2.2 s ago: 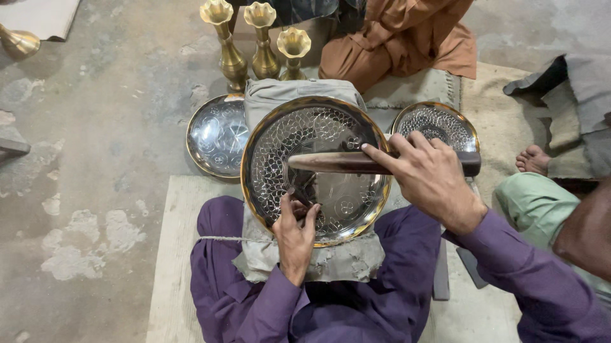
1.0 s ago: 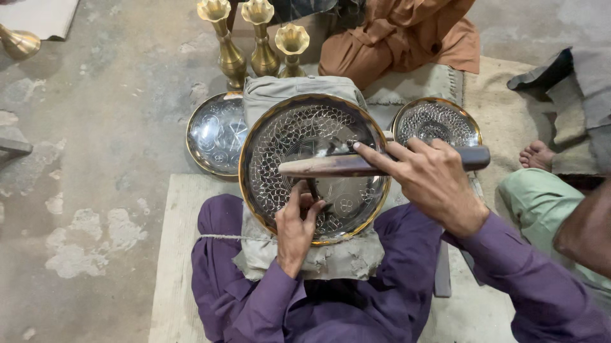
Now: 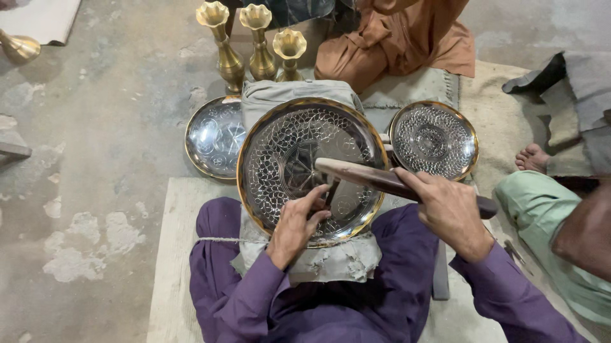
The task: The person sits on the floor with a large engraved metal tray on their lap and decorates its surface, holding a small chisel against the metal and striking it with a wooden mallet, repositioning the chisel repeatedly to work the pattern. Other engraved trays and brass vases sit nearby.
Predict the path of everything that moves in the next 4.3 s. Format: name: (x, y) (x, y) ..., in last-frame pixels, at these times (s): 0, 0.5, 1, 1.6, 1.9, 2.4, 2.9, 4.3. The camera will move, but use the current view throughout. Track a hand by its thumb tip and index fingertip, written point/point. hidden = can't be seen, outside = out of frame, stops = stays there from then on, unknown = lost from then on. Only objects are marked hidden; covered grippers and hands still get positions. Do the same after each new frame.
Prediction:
wooden mallet stick: (403, 185) (398, 198) (418, 217) (395, 188) (386, 170) (375, 166) (342, 169) (324, 153)
small dark metal chisel: (331, 192) (345, 197) (348, 200) (335, 189) (327, 186) (306, 193) (297, 197) (299, 194)
left hand: (325, 207)/(324, 180) (331, 210)/(349, 186) (331, 211)/(350, 190) (323, 205)/(331, 177) (316, 204)/(322, 174) (312, 203)/(301, 180) (313, 206)/(292, 190) (314, 202)/(296, 190)
right hand: (422, 199)/(399, 167) (419, 232)/(420, 201) (404, 239)/(412, 221) (418, 212)/(408, 180) (412, 189)/(396, 157) (382, 171)/(350, 136) (354, 173)/(319, 145) (357, 157)/(323, 134)

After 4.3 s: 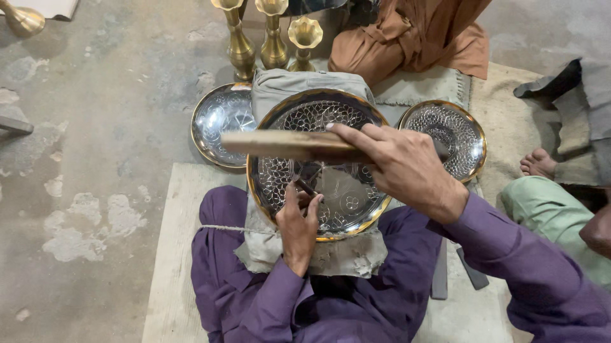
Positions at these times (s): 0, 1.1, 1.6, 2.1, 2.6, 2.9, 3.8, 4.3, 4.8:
wooden mallet stick: (334, 147) (355, 138) (407, 186) (404, 206) (394, 211) (397, 206) (418, 201) (425, 203) (440, 243)
small dark metal chisel: (305, 187) (316, 183) (315, 175) (346, 191) (350, 194) (349, 190) (342, 191) (344, 189) (329, 180)
left hand: (319, 196)/(301, 183) (325, 197)/(313, 177) (315, 193)/(313, 165) (331, 202)/(351, 182) (332, 203)/(352, 183) (331, 202)/(348, 181) (325, 202)/(347, 179) (329, 200)/(344, 179) (324, 198)/(331, 171)
right hand: (367, 152)/(335, 127) (392, 169)/(366, 130) (416, 220)/(422, 192) (408, 239)/(420, 210) (403, 240)/(411, 215) (408, 236)/(410, 216) (403, 230)/(410, 207) (404, 231)/(409, 210) (398, 245)/(408, 244)

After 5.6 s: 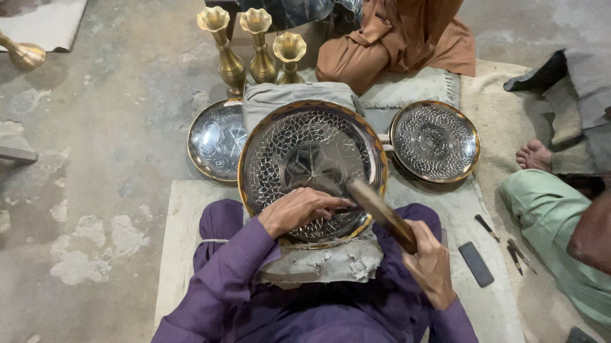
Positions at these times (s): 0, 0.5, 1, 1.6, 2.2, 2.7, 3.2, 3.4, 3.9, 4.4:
wooden mallet stick: (387, 219) (389, 216) (398, 205) (410, 212) (408, 212) (391, 218) (392, 207) (390, 217) (391, 238) (393, 219)
small dark metal chisel: (347, 209) (341, 199) (338, 197) (340, 202) (322, 198) (327, 201) (323, 199) (324, 201) (336, 208) (327, 201)
left hand: (331, 218)/(352, 201) (327, 214)/(341, 188) (327, 213)/(339, 184) (327, 215)/(343, 189) (315, 216)/(322, 188) (316, 220)/(330, 190) (316, 218)/(322, 188) (316, 218)/(323, 188) (318, 224)/(337, 199) (314, 221)/(331, 192)
right hand: (397, 239)/(406, 225) (411, 247)/(407, 221) (415, 233)/(413, 200) (411, 237)/(412, 215) (406, 245)/(417, 214) (398, 238)/(396, 200) (406, 232)/(406, 193) (407, 236)/(398, 198) (404, 262)/(402, 224) (404, 237)/(405, 207)

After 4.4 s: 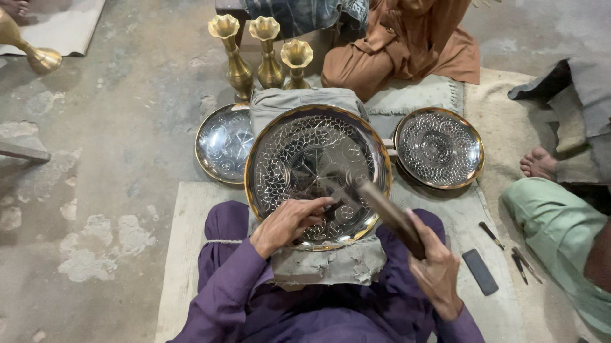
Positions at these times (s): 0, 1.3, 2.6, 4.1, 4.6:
wooden mallet stick: (396, 224) (381, 171) (394, 191) (405, 210) (398, 247)
small dark metal chisel: (330, 205) (308, 199) (325, 198) (342, 208) (355, 231)
left hand: (318, 225)/(334, 195) (317, 215)/(307, 190) (324, 217)/(321, 190) (336, 228)/(343, 201) (339, 237)/(364, 223)
right hand: (407, 243)/(408, 212) (394, 200)/(393, 161) (404, 205)/(388, 167) (424, 245)/(423, 205) (414, 278)/(416, 246)

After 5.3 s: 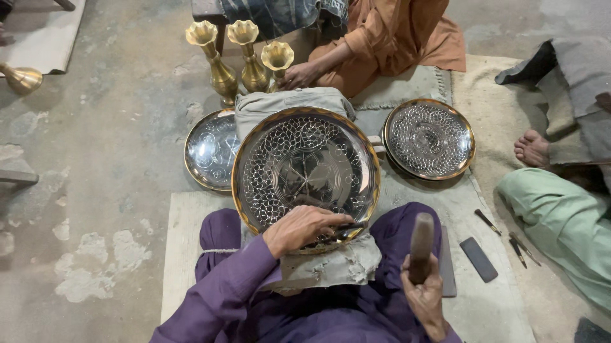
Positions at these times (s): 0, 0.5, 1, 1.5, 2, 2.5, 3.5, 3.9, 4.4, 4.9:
wooden mallet stick: (421, 250) (415, 213) (403, 220) (372, 181) (374, 178) (397, 196) (405, 236) (397, 249) (396, 256) (396, 266)
small dark metal chisel: (352, 226) (338, 211) (324, 206) (304, 207) (309, 208) (327, 205) (344, 221) (346, 223) (352, 232) (355, 242)
left hand: (333, 235)/(354, 217) (329, 229)/(339, 201) (322, 224)/(322, 196) (316, 222)/(302, 199) (319, 223)/(304, 201) (325, 225)/(322, 197) (330, 235)/(348, 210) (332, 235)/(348, 215) (334, 240)/(358, 224) (334, 240)/(355, 232)
right hand: (405, 269)/(413, 244) (404, 245)/(412, 209) (419, 250)/(413, 208) (393, 197)/(368, 161) (381, 181)/(343, 158) (410, 212)/(388, 172) (415, 255)/(417, 227) (412, 279)/(413, 247) (404, 290)/(412, 260) (402, 291)/(418, 268)

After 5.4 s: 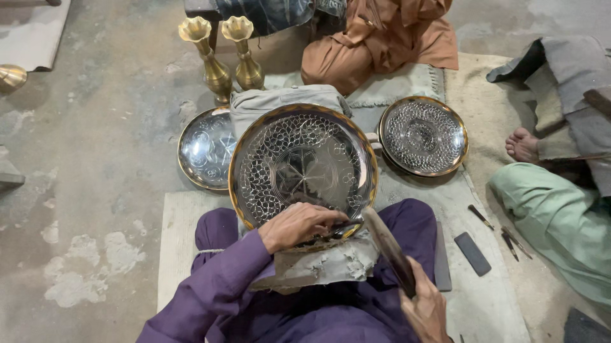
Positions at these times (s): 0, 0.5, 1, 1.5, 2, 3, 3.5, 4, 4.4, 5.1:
wooden mallet stick: (393, 253) (414, 227) (426, 262) (402, 250) (394, 225) (392, 244) (403, 242) (396, 218) (391, 203) (386, 191)
small dark metal chisel: (349, 223) (335, 213) (350, 235) (327, 201) (336, 204) (346, 213) (349, 218) (336, 207) (331, 203) (303, 198)
left hand: (330, 235)/(349, 214) (327, 232)/(337, 205) (327, 236)/(353, 224) (326, 218)/(333, 193) (328, 223)/(336, 196) (332, 225)/(350, 206) (329, 226)/(347, 209) (324, 221)/(334, 196) (322, 219)/(330, 193) (312, 213)/(300, 191)
right hand: (401, 289)/(408, 258) (404, 259)/(416, 225) (406, 273)/(421, 249) (406, 281)/(415, 250) (403, 255)/(408, 220) (409, 278)/(410, 240) (403, 260)/(417, 236) (401, 240)/(413, 208) (408, 236)/(406, 196) (408, 200)/(380, 172)

